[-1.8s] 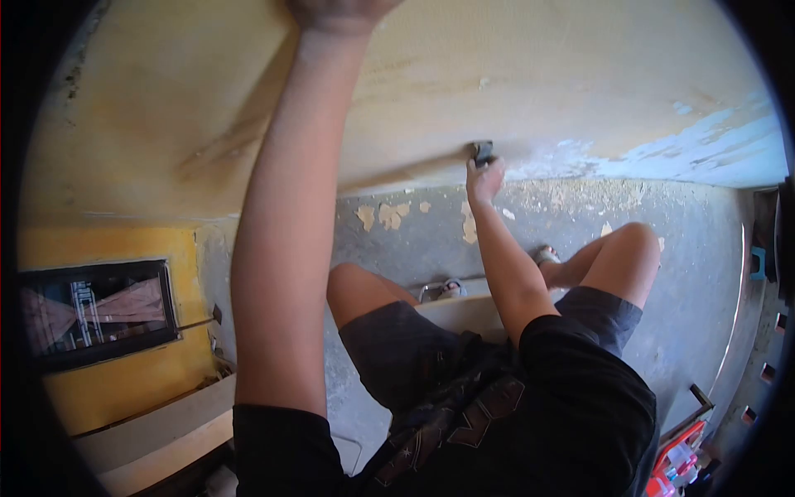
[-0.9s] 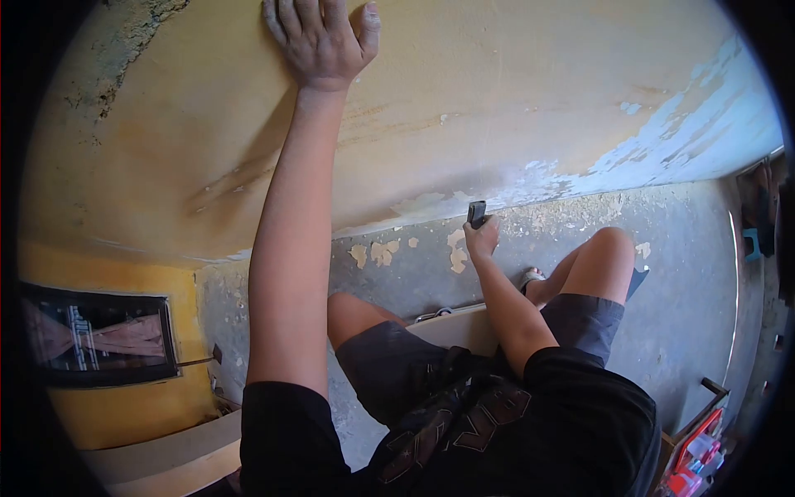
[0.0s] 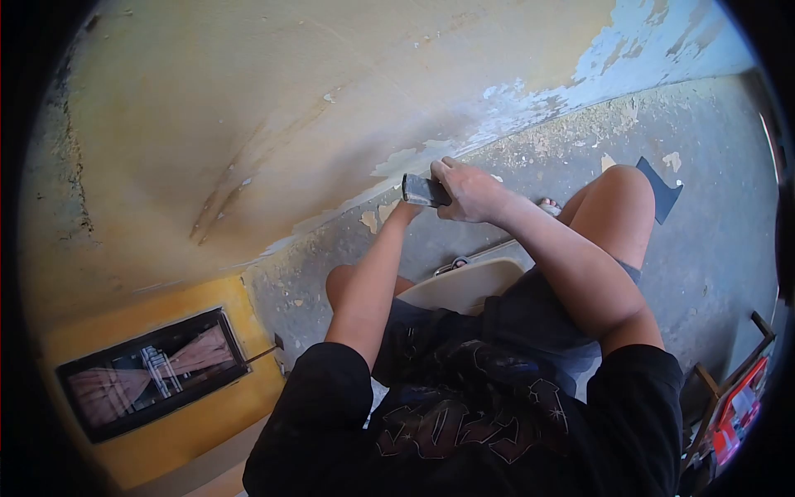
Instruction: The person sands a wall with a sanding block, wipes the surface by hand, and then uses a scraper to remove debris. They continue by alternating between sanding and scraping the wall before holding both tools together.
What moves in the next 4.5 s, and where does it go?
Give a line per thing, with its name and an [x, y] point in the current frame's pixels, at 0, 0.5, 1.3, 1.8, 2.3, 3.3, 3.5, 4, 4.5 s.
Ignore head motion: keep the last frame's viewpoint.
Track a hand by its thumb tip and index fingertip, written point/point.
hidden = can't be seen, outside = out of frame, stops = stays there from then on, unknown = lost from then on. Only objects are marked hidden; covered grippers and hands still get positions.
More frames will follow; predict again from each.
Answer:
dark sanding block: [425, 191] [417, 184] [407, 185] [414, 181] [432, 165] [445, 200] [444, 199] [456, 202] [453, 205]
left hand: [432, 178]/[421, 162] [376, 142]/[414, 132] [362, 136]/[410, 121] [352, 145]/[404, 121] [256, 110]/[260, 98] [122, 50]/[98, 37] unknown
right hand: [439, 216]/[438, 180] [440, 203]/[436, 169] [429, 205]/[423, 170] [435, 203]/[429, 168] [446, 190]/[446, 160] [457, 219]/[454, 191] [458, 218]/[454, 191] [466, 219]/[464, 196] [464, 223]/[462, 199]

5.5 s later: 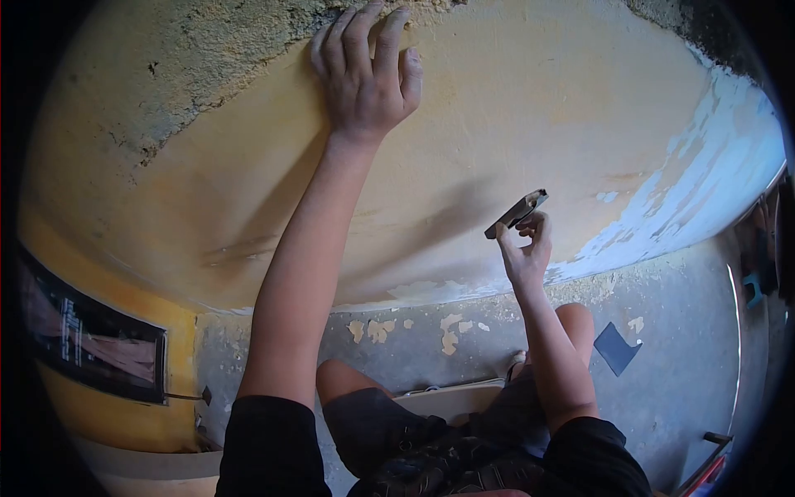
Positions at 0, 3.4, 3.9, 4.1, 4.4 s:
dark sanding block: [517, 214] hidden hidden hidden [429, 257]

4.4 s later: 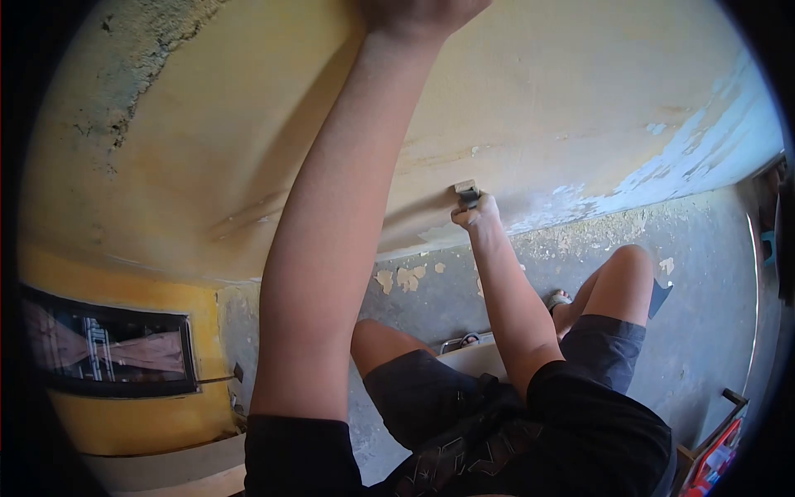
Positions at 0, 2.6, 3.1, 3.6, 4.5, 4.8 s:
dark sanding block: [467, 194] hidden hidden [483, 195] [505, 164] [520, 144]

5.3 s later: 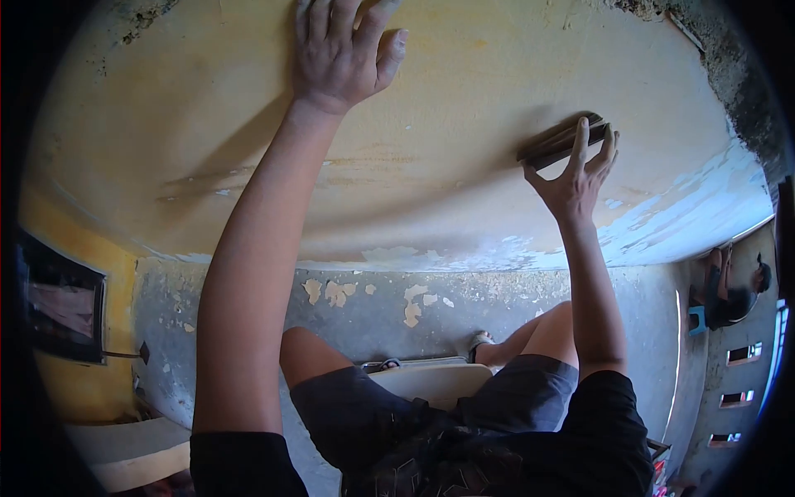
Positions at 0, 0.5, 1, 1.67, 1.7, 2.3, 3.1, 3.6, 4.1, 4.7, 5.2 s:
dark sanding block: [563, 142] [549, 104] [568, 102] [546, 208] [544, 208] [540, 242] [549, 239] [548, 236] [528, 237] [516, 244] [487, 40]
left hand: [404, 33]/outside [407, 28]/outside [402, 28]/outside [407, 32]/outside [408, 33]/outside [424, 90]/[387, 41] [590, 29]/outside outside unknown
right hand: [519, 169]/[569, 121] [546, 135]/[533, 83] [571, 134]/[561, 79] [510, 227]/[585, 197] [508, 228]/[582, 198] [510, 271]/[568, 225] [520, 269]/[574, 223] [521, 265]/[573, 221] [498, 269]/[555, 225] [482, 272]/[548, 229] [464, 116]/[505, 27]

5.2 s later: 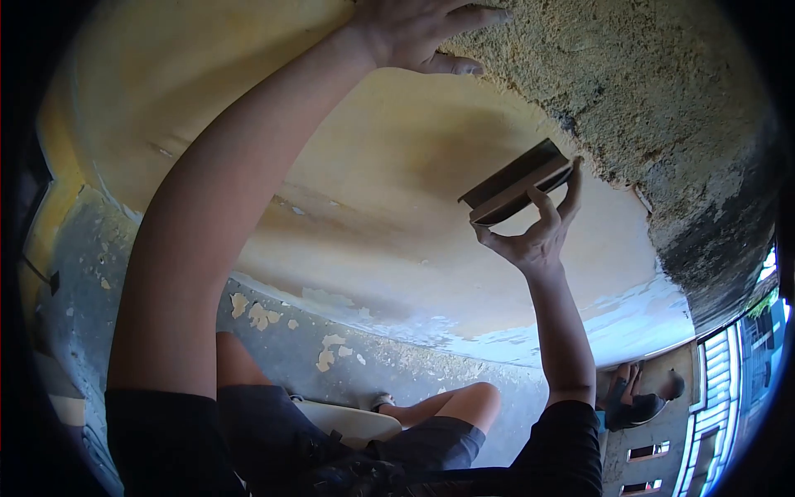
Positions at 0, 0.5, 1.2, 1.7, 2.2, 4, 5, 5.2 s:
dark sanding block: [515, 184] [486, 162] [487, 160] [471, 178] [454, 188] [408, 344] [410, 336] [406, 334]
left hand: [480, 71]/[502, 8] [478, 69]/[501, 8] [474, 67]/[504, 11] [479, 68]/[505, 14] [479, 69]/[502, 10] [448, 26]/outside [482, 182]/[453, 144] [499, 209]/[475, 174]
right hand: [474, 222]/[533, 186] [468, 200]/[485, 147] [468, 200]/[472, 149] [461, 207]/[460, 170] [451, 213]/[450, 185] [390, 361]/[423, 319] [397, 354]/[413, 311] [394, 354]/[407, 313]

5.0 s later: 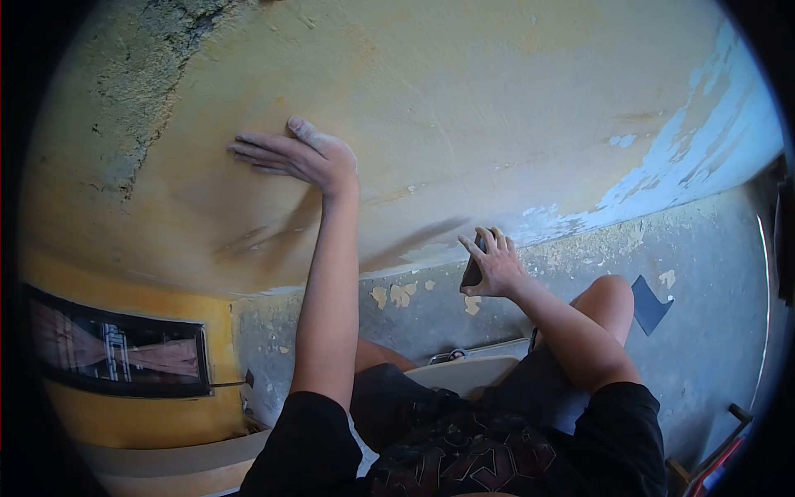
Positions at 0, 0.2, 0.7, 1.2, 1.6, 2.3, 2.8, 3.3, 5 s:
dark sanding block: [473, 266] [468, 266] [481, 265] [496, 277] [495, 276] [502, 263] [515, 237] [552, 224] [419, 61]
left hand: [295, 116]/[237, 137] [359, 102]/[282, 121] [505, 109]/[420, 76] [513, 101]/[463, 38] [533, 7]/outside [477, 3]/outside unknown
right hand: [468, 292]/[462, 236] [464, 294]/[458, 241] [476, 292]/[473, 242] [491, 302]/[491, 251] [490, 301]/[490, 250] [497, 285]/[502, 228] [507, 274]/[530, 230] [532, 255]/[570, 224] [404, 60]/[414, 40]

